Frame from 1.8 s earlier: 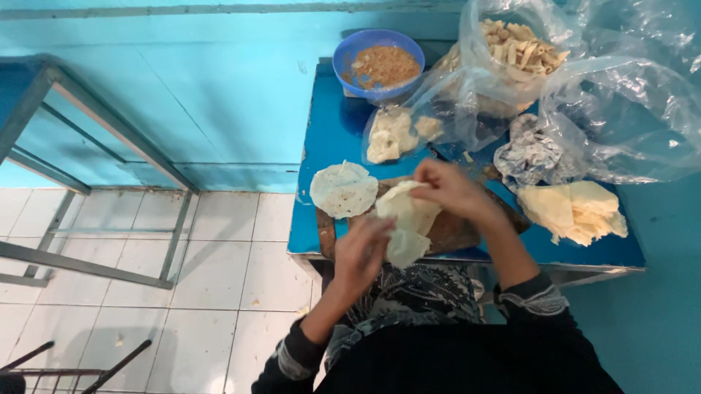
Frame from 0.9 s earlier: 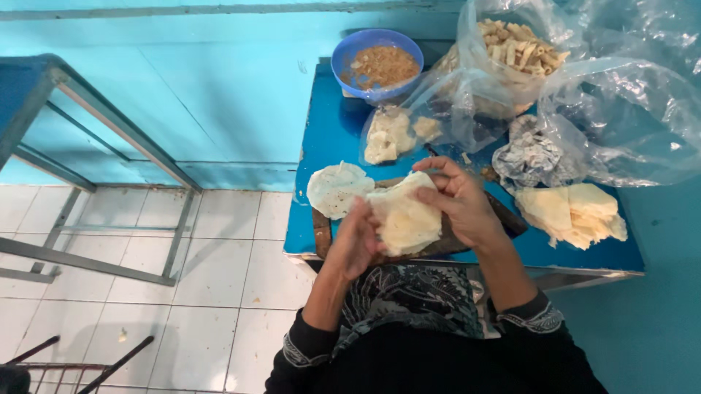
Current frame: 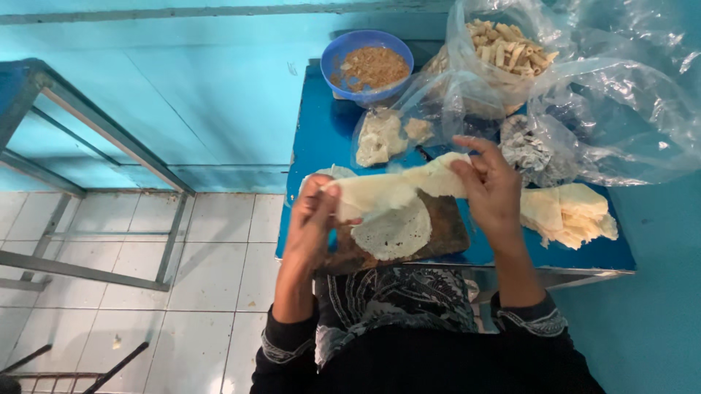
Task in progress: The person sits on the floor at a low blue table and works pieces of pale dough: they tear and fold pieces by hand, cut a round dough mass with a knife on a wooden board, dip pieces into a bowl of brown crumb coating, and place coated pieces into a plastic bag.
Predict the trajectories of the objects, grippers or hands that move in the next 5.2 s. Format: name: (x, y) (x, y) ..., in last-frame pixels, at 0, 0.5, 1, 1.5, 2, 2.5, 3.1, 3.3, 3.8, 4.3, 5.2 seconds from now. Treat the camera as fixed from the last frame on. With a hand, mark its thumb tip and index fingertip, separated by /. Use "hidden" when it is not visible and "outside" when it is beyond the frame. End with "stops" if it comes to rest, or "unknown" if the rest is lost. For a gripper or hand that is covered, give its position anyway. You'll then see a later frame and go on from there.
thin pale yellow dough sheet: (396, 188) (292, 209) (310, 230) (323, 223) (336, 217) (349, 211) (398, 206) (395, 201) (392, 221) (397, 219) hidden
left hand: (333, 186)/(336, 186) (256, 198)/(262, 200) (286, 212)/(299, 212) (376, 219)/(368, 208) (375, 199)/(358, 191) (339, 194)/(343, 176) (377, 209)/(380, 196) (373, 207)/(373, 191) (372, 228)/(371, 216) (398, 251)/(412, 221) (313, 193)/(294, 171)
right hand: (457, 163)/(459, 140) (396, 190)/(390, 157) (408, 211)/(401, 172) (400, 208)/(391, 167) (406, 200)/(409, 161) (386, 223)/(378, 205) (421, 189)/(418, 178) (412, 196)/(414, 170) (411, 216)/(404, 196) (428, 205)/(423, 197) (333, 169)/(332, 162)

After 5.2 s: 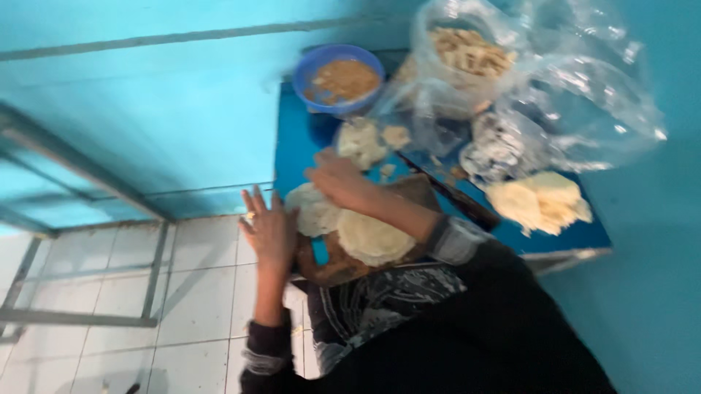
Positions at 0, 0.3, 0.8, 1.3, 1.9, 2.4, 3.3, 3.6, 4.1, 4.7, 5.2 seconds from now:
dark-handled kitchen knife: (451, 195) (451, 195) (451, 195) (451, 195) (457, 187) (404, 242) (398, 244) (387, 234) (408, 258) (475, 291) (464, 195)
thin round white wrapper: (312, 208) (317, 210) (375, 186) (376, 224) hidden hidden hidden hidden hidden hidden hidden
stack of pale dough sheets: (375, 234) (375, 234) (375, 234) (375, 234) (375, 234) (377, 218) (380, 231) (377, 227) (382, 231) (373, 235) (377, 229)
left hand: (298, 208)/(277, 188) (297, 192)/(288, 184) (346, 215)/(353, 199) (378, 274)/(369, 251) (375, 261)/(374, 242) (390, 292)/(383, 264) (357, 261)/(393, 222) (355, 258)/(390, 219) (358, 252)/(394, 213) (357, 239)/(392, 188) (366, 245)/(362, 237)
right hand: (316, 182)/(315, 176) (285, 195)/(290, 184) (393, 188)/(387, 181) (416, 261)/(403, 243) (483, 217)/(485, 193) (430, 290)/(427, 258) (423, 283)/(410, 255) (420, 275)/(400, 241) (443, 300)/(419, 265) (505, 319)/(491, 284) (476, 216)/(473, 190)

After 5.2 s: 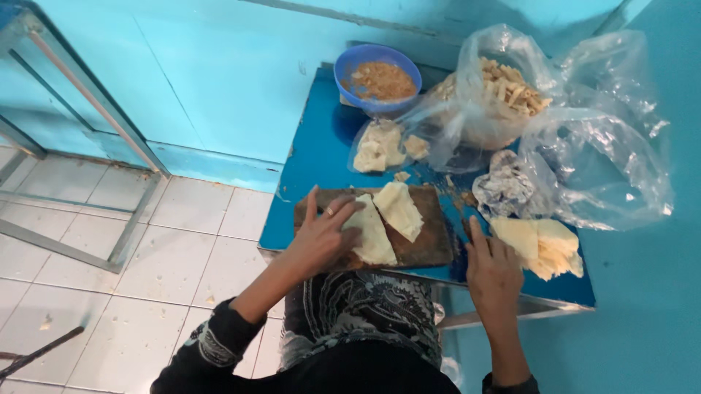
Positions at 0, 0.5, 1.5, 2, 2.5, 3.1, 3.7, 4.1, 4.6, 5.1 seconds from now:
dark-handled kitchen knife: (464, 221) (476, 244) (476, 244) hidden hidden hidden (464, 223) (418, 247) (405, 249) (408, 252)
stack of pale dough sheets: (370, 232) (370, 240) (412, 247) (380, 233) (372, 214) (391, 227) (391, 225) (392, 225) (392, 231) (388, 238)
cut portion of dough sheets: (399, 210) (402, 215) (415, 218) stops
left hand: (356, 245)/(354, 236) (388, 212)/(403, 183) (398, 260)/(380, 218) (370, 252)/(348, 213) (384, 237)/(361, 179) (379, 231)/(372, 203) (374, 254)/(375, 240) (378, 255)/(376, 247) (371, 226)/(385, 207) (378, 230)/(407, 227)
right hand: (468, 246)/(472, 220) (399, 213)/(411, 197) (419, 235)/(403, 219) (378, 221)/(371, 201) (380, 214)/(374, 193) (414, 225)/(420, 208) (477, 256)/(484, 229) (424, 294)/(427, 262) (414, 296)/(413, 262) (410, 307)/(420, 271)

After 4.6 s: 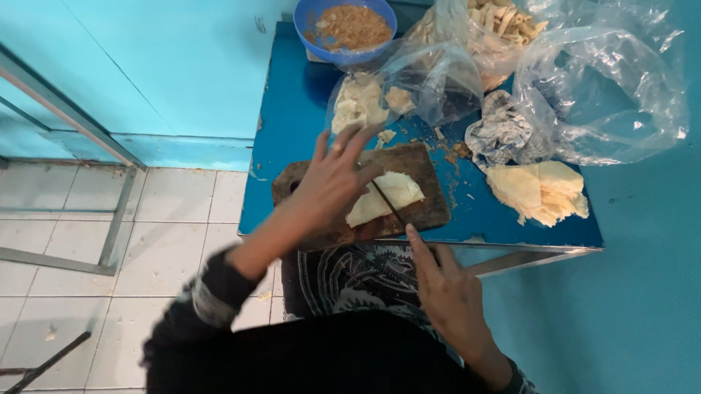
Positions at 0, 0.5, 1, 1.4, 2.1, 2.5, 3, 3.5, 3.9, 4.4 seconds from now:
dark-handled kitchen knife: (399, 217) (402, 219) (396, 216) (395, 209) (501, 232) (436, 142) (467, 159) stops
small plastic bag of dough scraps: (375, 101) (375, 101) (375, 101) (375, 101) (375, 101) (375, 101) (375, 101) (375, 101) (363, 103) (315, 99)
stack of pale dough sheets: (384, 197) (381, 205) (383, 217) (385, 213) (366, 205) (358, 202) (348, 204) (494, 181) hidden hidden
cut portion of dough sheets: (406, 181) (406, 181) (406, 181) (406, 181) (406, 181) (406, 181) (400, 188) (531, 171) hidden hidden
left hand: (361, 195)/(373, 173) (370, 198)/(400, 191) (367, 215)/(401, 208) (390, 206)/(395, 205) (354, 203)/(386, 169) (347, 209)/(343, 187) (334, 207)/(344, 175) (492, 187)/(497, 143) (395, 124)/(399, 112) (285, 129)/(279, 128)
right hand: (415, 261)/(410, 227) (411, 272)/(417, 235) (404, 290)/(407, 253) (411, 275)/(406, 234) (510, 272)/(522, 248) (430, 163)/(432, 142) (379, 190)/(370, 162) (515, 168)/(520, 152) (519, 198)/(513, 174) (492, 136)/(495, 118)

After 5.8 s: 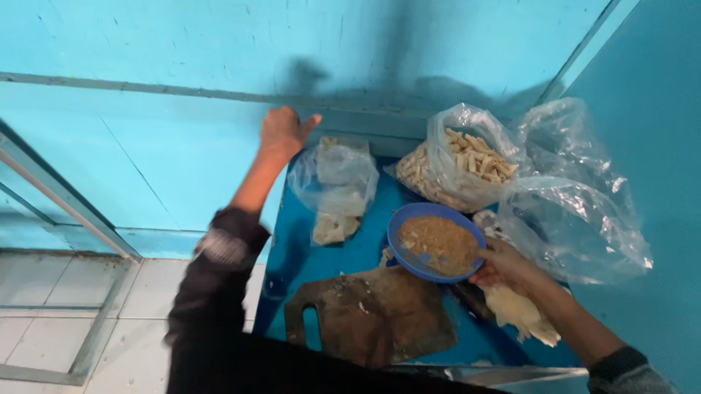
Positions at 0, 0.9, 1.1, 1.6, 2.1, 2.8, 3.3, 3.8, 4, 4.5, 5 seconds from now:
blue bowl of brown crumbs: (436, 242) (427, 241) (427, 241) (427, 241) (427, 241) (418, 230) (410, 227) (416, 228) stops
clear square plastic container: (344, 155) (284, 145) (255, 167) (300, 238) (342, 231) (331, 225) stops
small plastic bag of dough scraps: (335, 197) (335, 197) (335, 197) (344, 112) (342, 162) stops
wooden cutting board: (370, 317) (370, 317) (370, 317) (370, 317) (370, 317) (370, 310) (373, 314) (383, 312) (386, 313) stops
pile of cut dough sheets: (520, 312) (520, 312) (520, 312) (520, 312) (520, 312) (520, 312) (520, 312) (520, 312) (542, 295) (517, 297) (506, 295)
left hand: (340, 111)/(301, 133) (271, 136)/(247, 120) (252, 147)/(221, 140) (289, 212)/(283, 194) (340, 204)/(335, 200) (375, 374)/(378, 298) (352, 370)/(383, 313) (359, 367)/(396, 318) (366, 378)/(402, 320) (375, 376)/(387, 325) (379, 379)/(389, 339)
right hand: (466, 248)/(462, 243) (401, 240)/(396, 189) (338, 236)/(299, 159) (313, 95)/(338, 95) (434, 257)/(416, 228) (423, 267)/(423, 259) (413, 272)/(404, 259) (469, 272)/(473, 265) (491, 300)/(502, 287) (510, 287)/(515, 278) (524, 284)/(522, 282)

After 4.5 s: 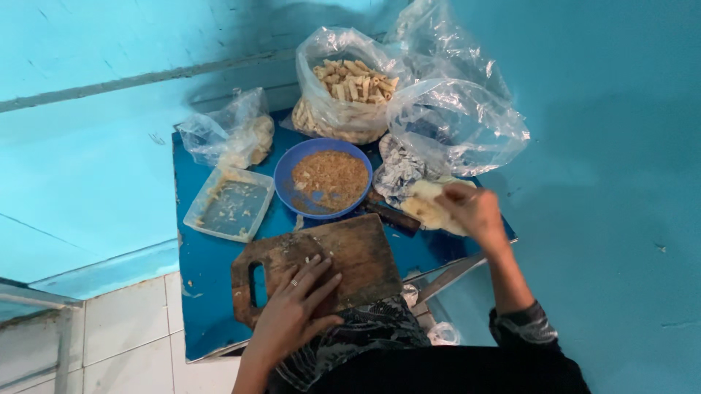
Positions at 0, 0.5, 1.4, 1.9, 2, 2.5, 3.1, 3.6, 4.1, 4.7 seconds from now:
large clear plastic bag: (458, 125) (458, 125) (458, 125) (458, 125) (458, 125) (448, 117) (452, 133) (450, 138) (462, 136) (463, 141)
pile of cut dough sheets: (438, 207) (434, 208) (445, 205) (448, 196) (475, 200) (432, 94) (429, 126) (432, 133) (434, 141) (434, 141)
small pale wrapper piece: hidden hidden (284, 273) hidden hidden hidden hidden hidden (461, 148) (342, 274)
left hand: (340, 323)/(337, 275) (339, 326)/(340, 287) (283, 269)/(282, 241) (440, 233)/(419, 206) (437, 231)/(419, 207) (410, 185)/(400, 180) (448, 141)/(454, 124) (420, 152)/(439, 147) (275, 280)/(273, 255) (315, 277)/(313, 248)
right hand: (440, 198)/(443, 189) (451, 191)/(450, 190) (459, 219)/(470, 164) (454, 205)/(455, 181) (476, 195)/(476, 177) (418, 114)/(424, 111) (455, 104)/(457, 104) (424, 136)/(424, 113) (470, 139)/(471, 133) (356, 264)/(343, 252)

